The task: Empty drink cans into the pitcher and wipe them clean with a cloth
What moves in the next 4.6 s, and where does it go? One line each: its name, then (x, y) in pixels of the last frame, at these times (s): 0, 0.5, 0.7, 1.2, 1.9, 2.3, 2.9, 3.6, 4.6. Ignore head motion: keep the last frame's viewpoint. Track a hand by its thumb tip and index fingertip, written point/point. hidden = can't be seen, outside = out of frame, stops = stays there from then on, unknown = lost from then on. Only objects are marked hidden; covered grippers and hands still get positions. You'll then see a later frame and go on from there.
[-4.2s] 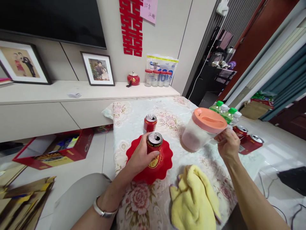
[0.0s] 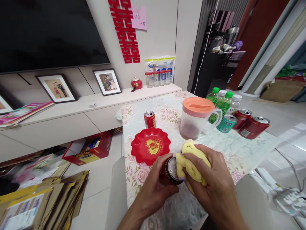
red drink can with a black top band: (171, 171) (159, 163) (152, 157) (161, 161) (165, 161) (160, 158) (163, 162) (158, 158) (157, 159)
yellow cloth with purple trim: (192, 164) (181, 165) (175, 169) (181, 163) (188, 167) (183, 166) (185, 167) (182, 169) (181, 170)
left hand: (183, 189)/(173, 155) (170, 177)/(157, 148) (162, 169)/(152, 145) (168, 176)/(161, 147) (177, 173)/(165, 149) (165, 169)/(158, 145) (177, 174)/(164, 147) (165, 167)/(153, 145) (169, 171)/(157, 146)
right hand: (188, 168)/(185, 156) (179, 161)/(176, 152) (172, 166)/(170, 156) (180, 166)/(179, 154) (186, 166)/(185, 152) (179, 164)/(176, 152) (183, 167)/(182, 153) (178, 164)/(175, 153) (178, 165)/(173, 155)

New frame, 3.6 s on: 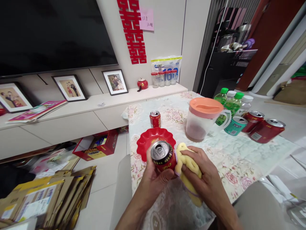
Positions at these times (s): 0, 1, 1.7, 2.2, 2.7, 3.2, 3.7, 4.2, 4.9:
red drink can with a black top band: (163, 157) (163, 158) (160, 159) (159, 158) (166, 163) (163, 160) (169, 163) (163, 159) (172, 167)
left hand: (171, 167)/(158, 144) (175, 171)/(162, 146) (169, 171)/(161, 146) (166, 167)/(156, 144) (177, 179)/(162, 146) (172, 171)/(163, 146) (184, 178)/(166, 147) (173, 170)/(160, 145) (191, 182)/(171, 156)
right hand: (184, 164)/(180, 154) (183, 166)/(179, 156) (180, 170)/(177, 158) (183, 172)/(177, 161) (186, 170)/(182, 158) (184, 168)/(179, 157) (186, 165)/(185, 154) (182, 172)/(177, 163) (189, 163)/(187, 155)

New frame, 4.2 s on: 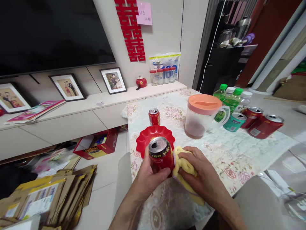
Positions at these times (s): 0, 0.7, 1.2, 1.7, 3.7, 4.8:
red drink can with a black top band: (162, 156) (170, 164) (161, 136) (160, 124) stops
yellow cloth with purple trim: (185, 169) (192, 166) (176, 139) (172, 124) (171, 130) (171, 126)
left hand: (171, 166)/(159, 142) (189, 178)/(170, 153) (175, 146)/(158, 127) (170, 127)/(156, 115) (160, 128)/(153, 121) (164, 129)/(154, 120)
right hand: (181, 168)/(176, 159) (188, 159)/(185, 151) (171, 141)/(174, 131) (168, 119)/(169, 115) (169, 125)/(169, 120) (167, 127)/(170, 119)

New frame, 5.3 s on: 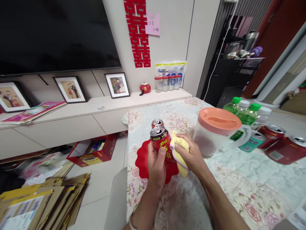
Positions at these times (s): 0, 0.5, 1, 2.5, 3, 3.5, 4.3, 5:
red drink can with a black top band: (162, 142) (164, 140) (167, 143) (161, 143) (168, 143) (163, 143) stops
left hand: (163, 146)/(160, 138) (169, 147)/(160, 138) (175, 150)/(163, 136) (168, 147)/(157, 137) (171, 149)/(165, 135) (166, 148)/(154, 133) (169, 150)/(160, 135) (172, 149)/(161, 136)
right hand: (175, 143)/(174, 138) (177, 143)/(176, 136) (180, 141)/(179, 135) (177, 145)/(175, 138) (180, 143)/(181, 133) (178, 144)/(174, 138) (180, 142)/(178, 135) (180, 144)/(178, 136)

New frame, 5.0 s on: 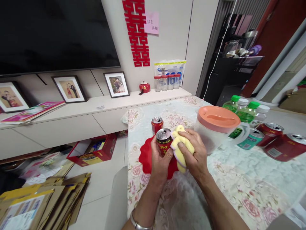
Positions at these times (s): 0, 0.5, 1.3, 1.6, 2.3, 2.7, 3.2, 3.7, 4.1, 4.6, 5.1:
red drink can with a black top band: (164, 141) (162, 141) (166, 141) (161, 141) (166, 142) (164, 141) (165, 142) (166, 141) (163, 141) (164, 144) (173, 148)
yellow cloth with purple trim: (182, 146) (180, 150) (182, 145) (179, 150) (182, 145) (180, 150) (182, 149) (182, 148) (180, 148) (181, 146) (187, 132)
left hand: (172, 147)/(161, 135) (168, 146)/(159, 135) (168, 145)/(167, 135) (164, 144)/(157, 132) (172, 147)/(163, 134) (164, 145)/(155, 132) (169, 145)/(161, 135) (168, 146)/(161, 134) (170, 147)/(158, 134) (174, 148)/(160, 135) (181, 155)/(169, 135)
right hand: (179, 142)/(178, 134) (177, 142)/(174, 136) (178, 143)/(179, 132) (177, 144)/(173, 137) (179, 144)/(179, 133) (178, 141)/(174, 136) (179, 141)/(177, 134) (180, 140)/(178, 132) (178, 143)/(176, 135) (177, 141)/(175, 132) (183, 126)/(175, 119)

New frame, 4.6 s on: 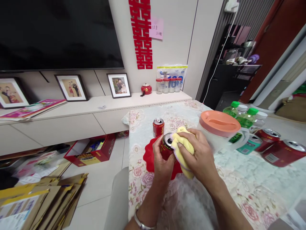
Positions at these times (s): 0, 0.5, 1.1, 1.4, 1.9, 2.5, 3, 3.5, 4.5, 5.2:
red drink can with a black top band: (167, 146) (176, 150) (178, 151) (175, 149) (171, 147) (166, 146) (169, 147) (172, 149) (179, 155) (175, 152)
yellow cloth with purple trim: (184, 148) (191, 135) (197, 131) (198, 132) (202, 144) (190, 169) (193, 190) (199, 195) (200, 190) (202, 200)
left hand: (177, 150)/(163, 136) (184, 157)/(172, 137) (185, 157)/(172, 138) (184, 156)/(171, 137) (177, 151)/(168, 137) (171, 152)/(161, 134) unknown
right hand: (180, 143)/(178, 135) (187, 129)/(180, 122) (198, 124)/(195, 113) (198, 124)/(196, 114) (208, 136)/(208, 124) (191, 155)/(189, 145) (188, 168)/(183, 164) (191, 176)/(190, 169) (206, 170)/(187, 171) (193, 191)/(195, 173)

